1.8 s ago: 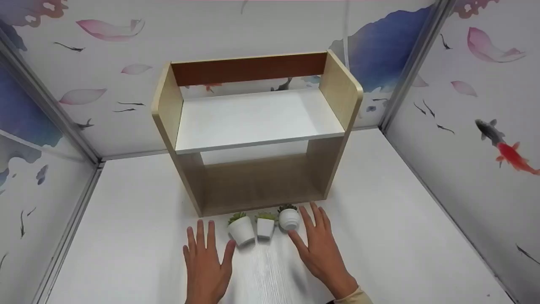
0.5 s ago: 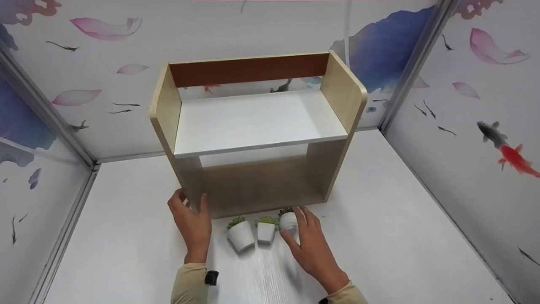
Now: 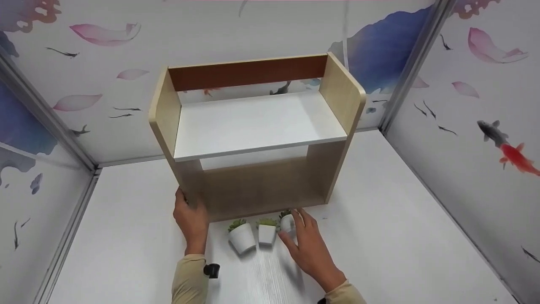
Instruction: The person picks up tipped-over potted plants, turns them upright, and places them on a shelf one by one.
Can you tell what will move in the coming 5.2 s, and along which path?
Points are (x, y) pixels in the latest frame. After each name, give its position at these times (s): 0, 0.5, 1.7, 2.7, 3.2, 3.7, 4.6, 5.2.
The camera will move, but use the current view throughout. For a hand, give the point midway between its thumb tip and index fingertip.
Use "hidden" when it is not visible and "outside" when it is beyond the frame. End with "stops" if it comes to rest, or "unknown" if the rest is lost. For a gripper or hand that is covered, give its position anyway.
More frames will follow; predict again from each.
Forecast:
dark green succulent in round white pot: (287, 222) (287, 222) (289, 220) (292, 225) (294, 228) stops
right hand: (290, 221) (289, 220) (293, 219) (298, 232) (299, 237) (303, 238) (295, 228) (297, 231)

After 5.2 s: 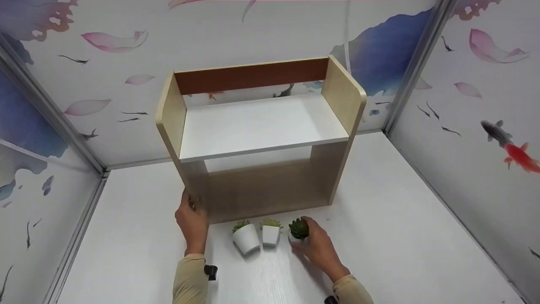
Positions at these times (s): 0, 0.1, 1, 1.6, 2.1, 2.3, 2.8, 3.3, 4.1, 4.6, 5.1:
dark green succulent in round white pot: (298, 231) (298, 232) (306, 226) (311, 216) (312, 203) (313, 195) (320, 178) (315, 153) (315, 112) (310, 106) (310, 106)
right hand: (301, 232) (301, 232) (306, 226) (309, 217) (310, 202) (311, 196) (318, 178) (314, 154) (313, 114) (311, 108) (311, 107)

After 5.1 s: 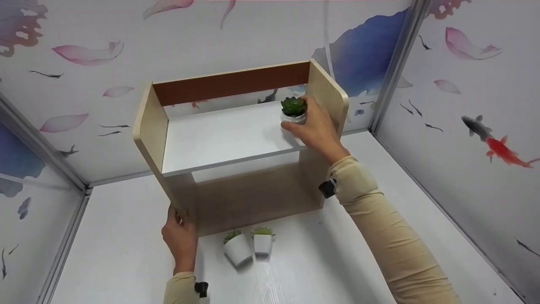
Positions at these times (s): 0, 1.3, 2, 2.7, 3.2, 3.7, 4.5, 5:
right hand: (294, 113) (297, 115) (296, 111) (287, 147) (277, 177) (273, 211) (268, 232) (266, 233)

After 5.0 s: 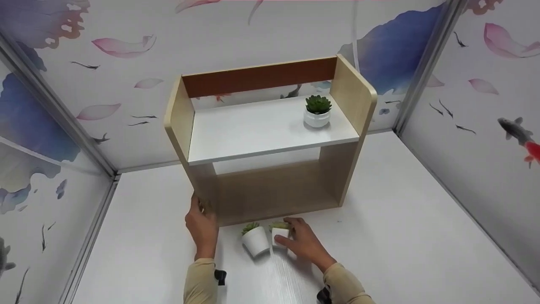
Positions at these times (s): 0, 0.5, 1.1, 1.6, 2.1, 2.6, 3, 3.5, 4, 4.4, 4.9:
yellow-green succulent in square white pot: (280, 235) (280, 235) (283, 235) (285, 236) (286, 239) (287, 242) (286, 246) (287, 247) (286, 246) (286, 247) (290, 232)
right hand: (284, 228) (283, 230) (286, 231) (288, 234) (289, 239) (288, 240) (287, 246) (290, 245) (291, 245) (291, 245) (294, 229)

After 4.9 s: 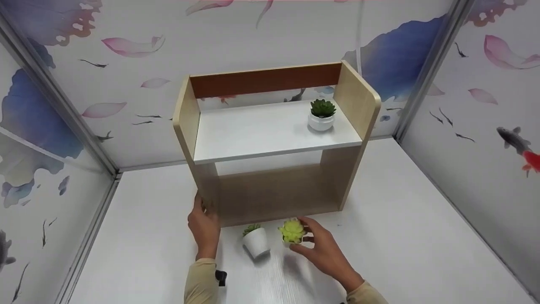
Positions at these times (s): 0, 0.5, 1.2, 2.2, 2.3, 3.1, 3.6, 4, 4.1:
yellow-green succulent in square white pot: (292, 233) (294, 209) (292, 151) (284, 108) (282, 109) (280, 121) stops
right hand: (295, 231) (300, 208) (299, 151) (291, 107) (290, 107) (285, 117) (286, 121) (294, 126) (296, 128)

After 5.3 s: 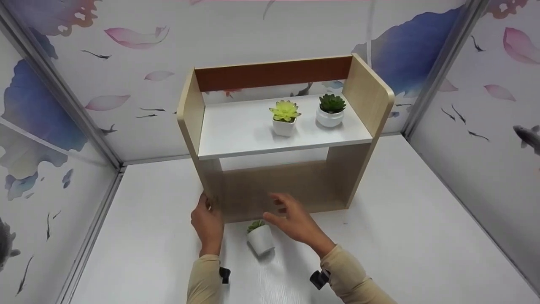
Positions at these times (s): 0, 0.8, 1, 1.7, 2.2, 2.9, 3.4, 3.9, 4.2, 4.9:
green succulent in tapered white pot: (260, 237) (260, 237) (260, 237) (259, 236) (259, 237) (261, 243) (267, 251) stops
right hand: (271, 205) (268, 225) (268, 227) (265, 230) (265, 232) (268, 242) (271, 247) (271, 252) (271, 253) (266, 254)

